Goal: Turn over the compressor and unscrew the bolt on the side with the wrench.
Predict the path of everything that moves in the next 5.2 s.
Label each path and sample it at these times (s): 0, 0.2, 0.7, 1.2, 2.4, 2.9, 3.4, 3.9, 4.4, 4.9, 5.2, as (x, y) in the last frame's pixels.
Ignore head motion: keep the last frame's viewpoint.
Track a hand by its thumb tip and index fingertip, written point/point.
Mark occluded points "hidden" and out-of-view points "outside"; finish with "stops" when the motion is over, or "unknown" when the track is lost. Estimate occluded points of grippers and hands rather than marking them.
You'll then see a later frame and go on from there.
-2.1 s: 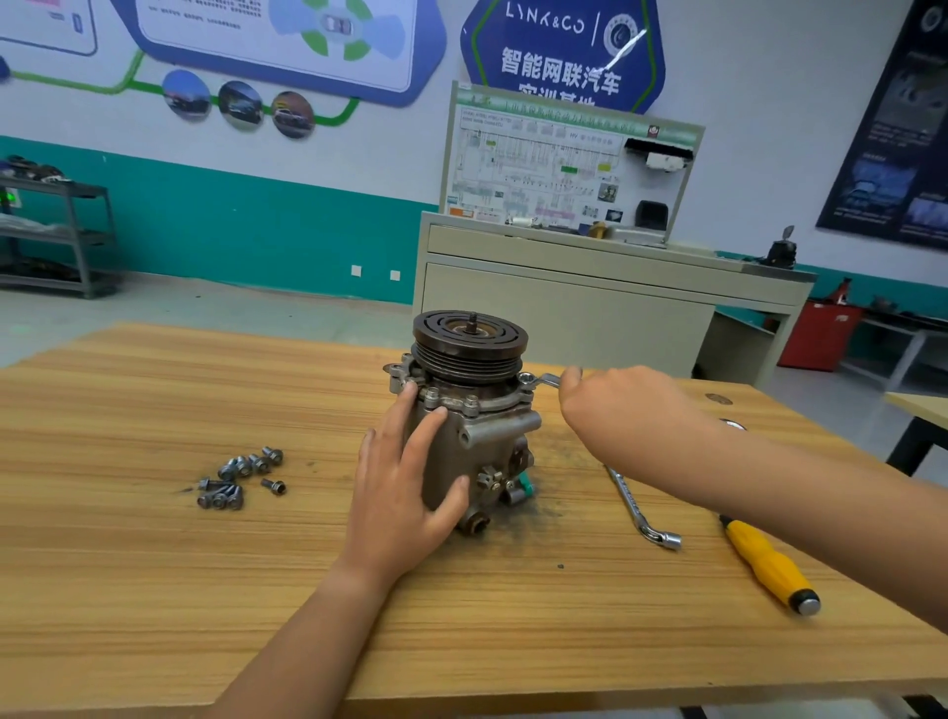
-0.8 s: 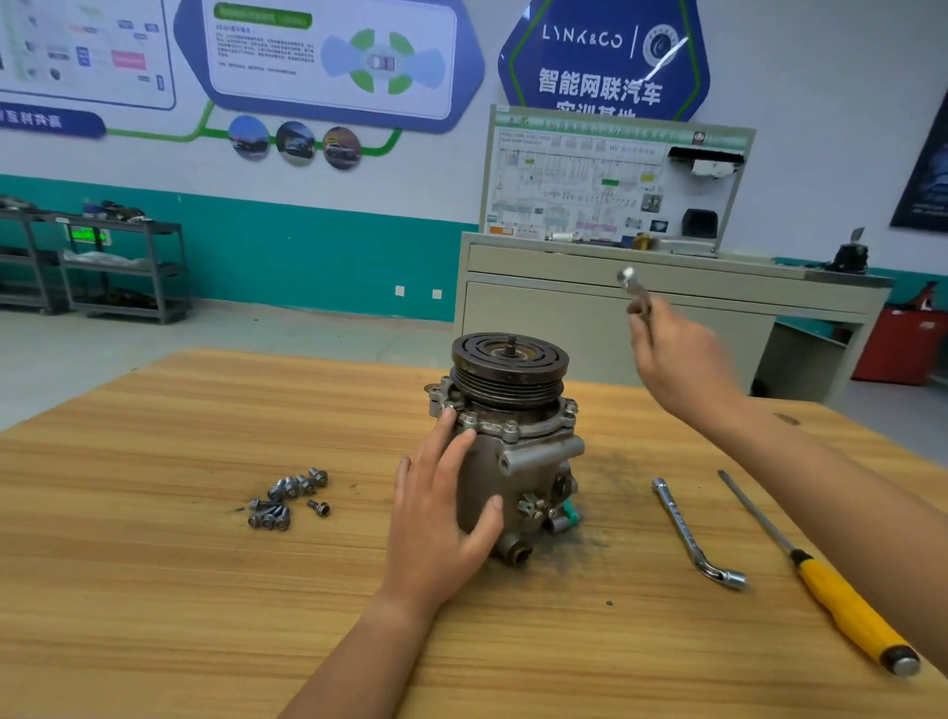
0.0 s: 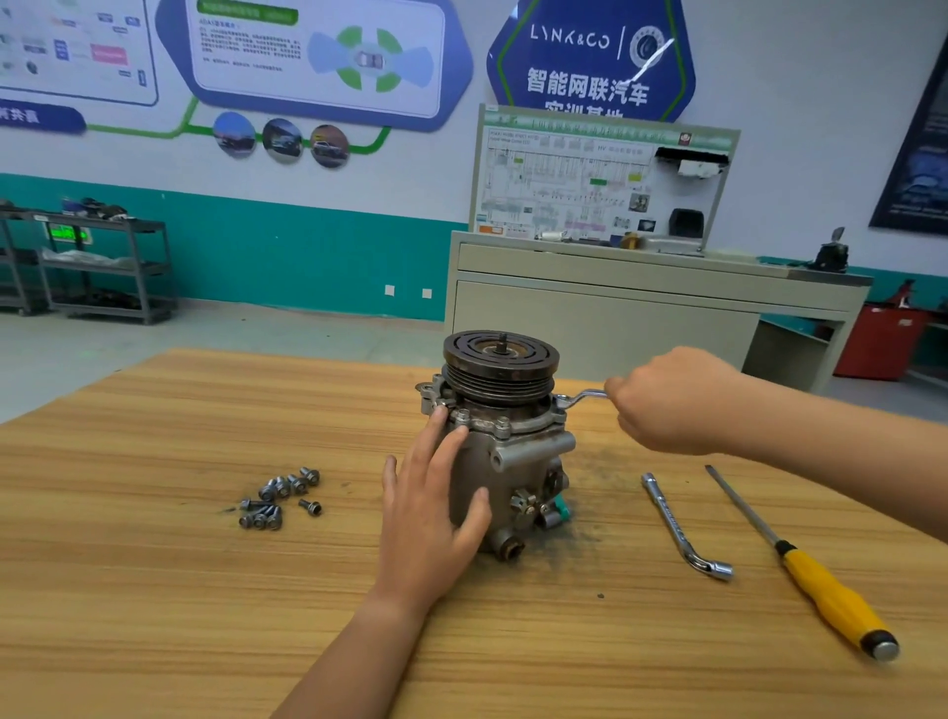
silver offset ring wrench: (655, 397) (596, 366) (673, 399) (656, 397) (676, 412) (662, 399) (619, 359) (663, 415) (666, 387) (645, 356) (672, 416)
right hand: (612, 398)/(627, 403) (591, 371)/(578, 369) (622, 380)/(630, 397) (605, 402)/(617, 399) (631, 403)/(614, 397) (618, 400)/(620, 399) (586, 350)/(578, 331) (629, 410)/(608, 396) (633, 389)/(607, 371) (618, 340)/(618, 337) (632, 407)/(612, 402)

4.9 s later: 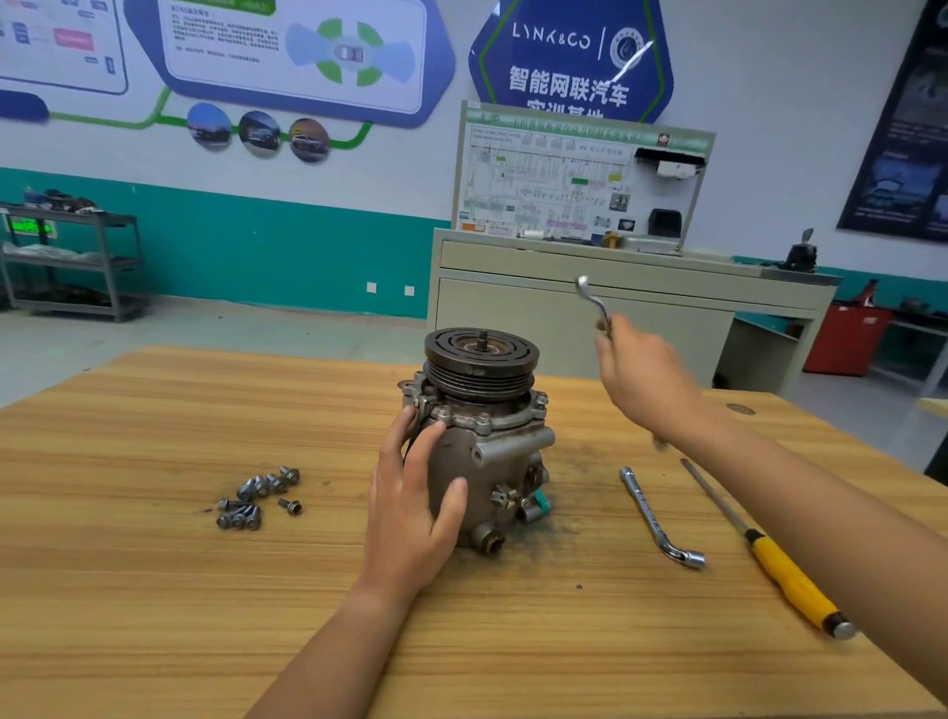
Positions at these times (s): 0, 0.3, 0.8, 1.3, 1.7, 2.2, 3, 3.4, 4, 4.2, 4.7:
silver offset ring wrench: (622, 353) (647, 411) (637, 387) (596, 330) (643, 409) (622, 390) (626, 394) (569, 360) (604, 446) (597, 462) (603, 441)
left hand: (458, 474)/(442, 416) (457, 476)/(441, 417) (456, 477)/(440, 417) (457, 475)/(447, 416) (448, 472)/(433, 419) (443, 469)/(433, 425) (435, 472)/(416, 420) (441, 470)/(422, 420) (426, 466)/(406, 421) stops
right hand: (595, 337)/(596, 334) (609, 403)/(590, 398) (604, 382)/(591, 379) (595, 336)/(575, 324) (608, 402)/(590, 393) (598, 397)/(587, 400) (596, 401)/(592, 400) (569, 364)/(558, 362) (600, 417)/(593, 434) (591, 436)/(583, 450) (586, 459)/(571, 465)

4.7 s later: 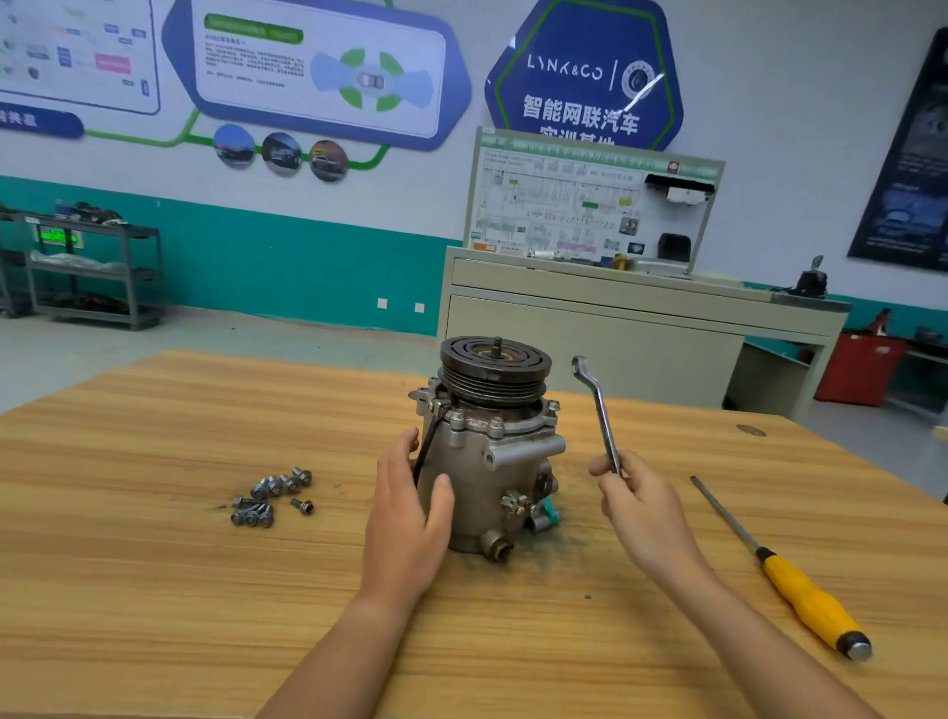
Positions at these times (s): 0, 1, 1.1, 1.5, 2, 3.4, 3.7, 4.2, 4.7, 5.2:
silver offset ring wrench: (613, 451) (656, 425) (658, 405) (585, 370) (683, 419) (560, 369) (659, 359) (652, 408) (588, 374) (653, 408)
left hand: (440, 473)/(414, 421) (437, 478)/(409, 423) (444, 480)/(415, 423) (444, 484)/(419, 427) (443, 481)/(417, 432) (445, 481)/(422, 430) (437, 479)/(424, 440) (422, 467)/(433, 456) stops
right hand: (596, 468)/(581, 473) (640, 428)/(640, 433) (655, 408)/(664, 420) (588, 368)/(579, 371) (608, 370)/(606, 380) (566, 371)/(540, 358) (625, 341)/(622, 327) (608, 399)/(585, 395) (588, 376)/(574, 377) (605, 392)/(608, 408)

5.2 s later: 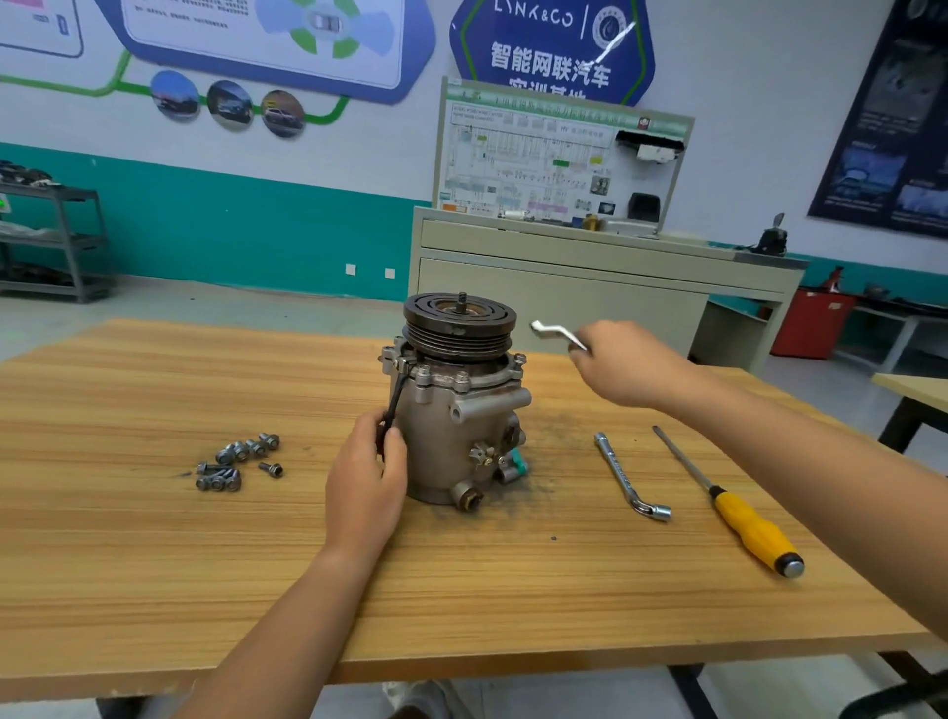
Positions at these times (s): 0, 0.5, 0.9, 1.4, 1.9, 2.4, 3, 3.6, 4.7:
silver offset ring wrench: (615, 357) (607, 361) (550, 322) (618, 332) (599, 354) (535, 326) (611, 366) (607, 356) (587, 334)
left hand: (391, 427)/(399, 410) (381, 426)/(369, 393) (388, 425)/(373, 392) (388, 426)/(375, 394) (392, 427)/(379, 396) (390, 424)/(380, 392) (389, 423)/(379, 393) (386, 421)/(376, 392) (381, 424)/(394, 417)
right hand: (569, 343)/(573, 359) (569, 360)/(564, 366) (551, 326)/(537, 323) (580, 311)/(576, 332) (562, 355)/(561, 368) (540, 327)/(525, 326) (572, 358)/(560, 366) (565, 352)/(562, 361) (557, 319)/(556, 318)

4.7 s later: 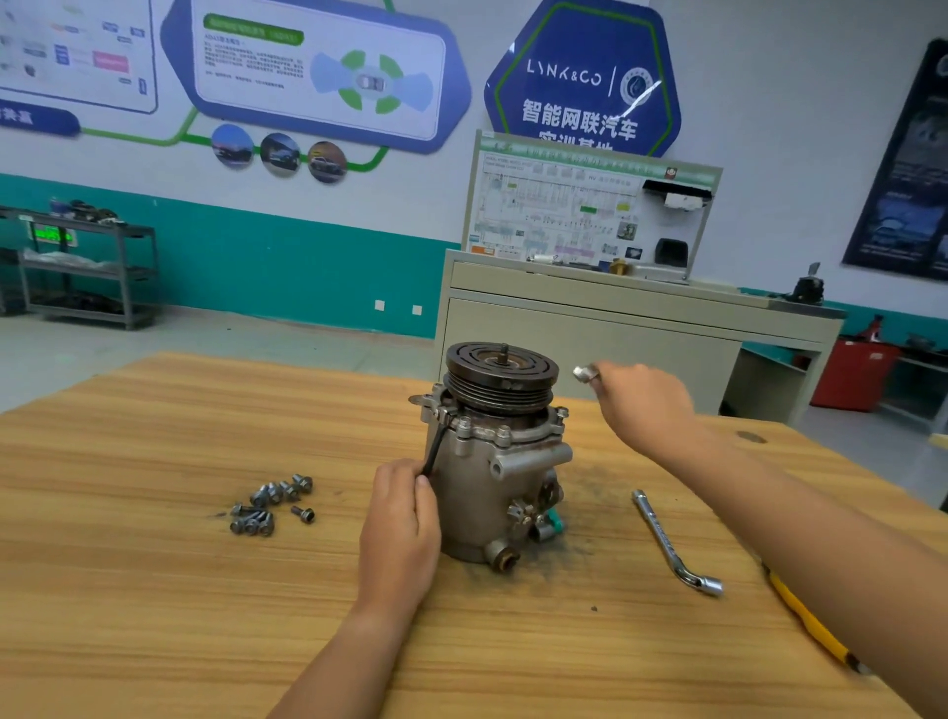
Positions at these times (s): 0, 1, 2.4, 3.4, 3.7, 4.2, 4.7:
silver offset ring wrench: (630, 390) (670, 426) (640, 386) (648, 462) (607, 475) (593, 479) (592, 488)
small steel bolt: (561, 412) (561, 412) (561, 412) (561, 412) (561, 412) (555, 410) (291, 448)
left hand: (417, 474)/(429, 468) (422, 469)/(433, 466) (415, 471)/(421, 457) (423, 470)/(408, 440) (532, 417)/(529, 403) (561, 408)/(561, 404) (286, 450)/(289, 431)
right hand: (598, 373)/(596, 371) (608, 412)/(599, 415) (618, 387)/(592, 380) (627, 412)/(623, 438) (598, 426)/(589, 449) (575, 459)/(571, 488) (575, 461)/(569, 489)

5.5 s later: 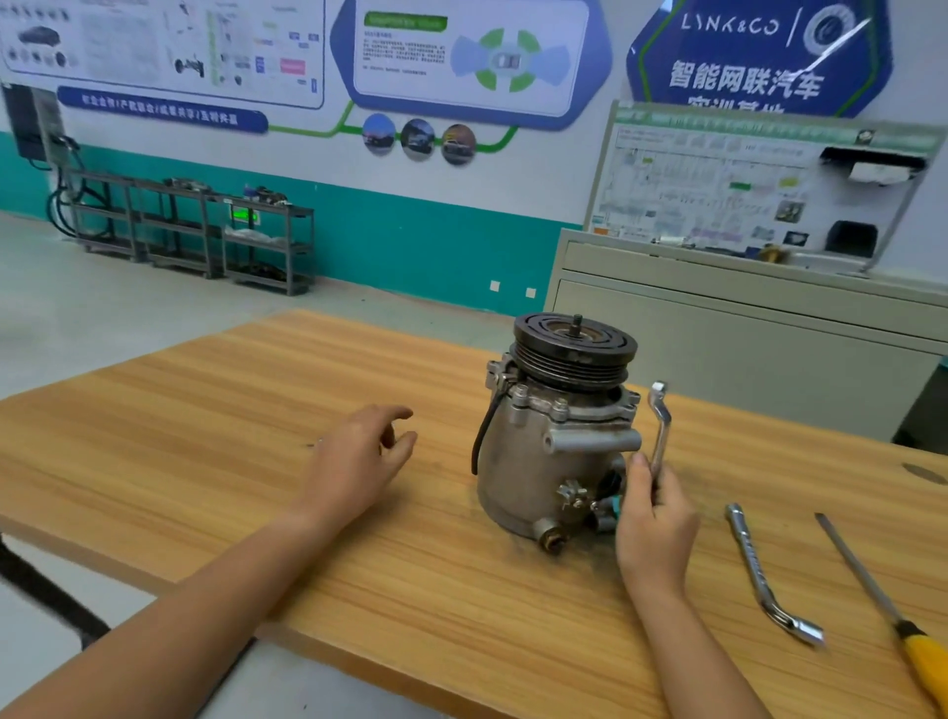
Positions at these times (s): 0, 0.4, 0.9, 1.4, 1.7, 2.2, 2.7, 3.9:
silver offset ring wrench: (653, 477) (658, 480) (666, 482) (666, 474) (693, 481) (758, 471) (761, 449) (731, 467)
small steel bolt: (357, 441) (355, 463) stops
left hand: (413, 428)/(410, 404) (496, 348)/(516, 348) (483, 356)/(502, 359) (529, 404)/(492, 352) (566, 414)/(510, 358) (538, 430)/(521, 371) (531, 437)/(520, 374) (522, 435)/(518, 378)
right hand: (636, 455)/(616, 472) (642, 452)/(620, 477) (653, 449)/(629, 474) (576, 459)/(619, 443) (620, 437)/(642, 430) (703, 433)/(669, 394) (668, 410)/(677, 419) (677, 433)/(641, 409)

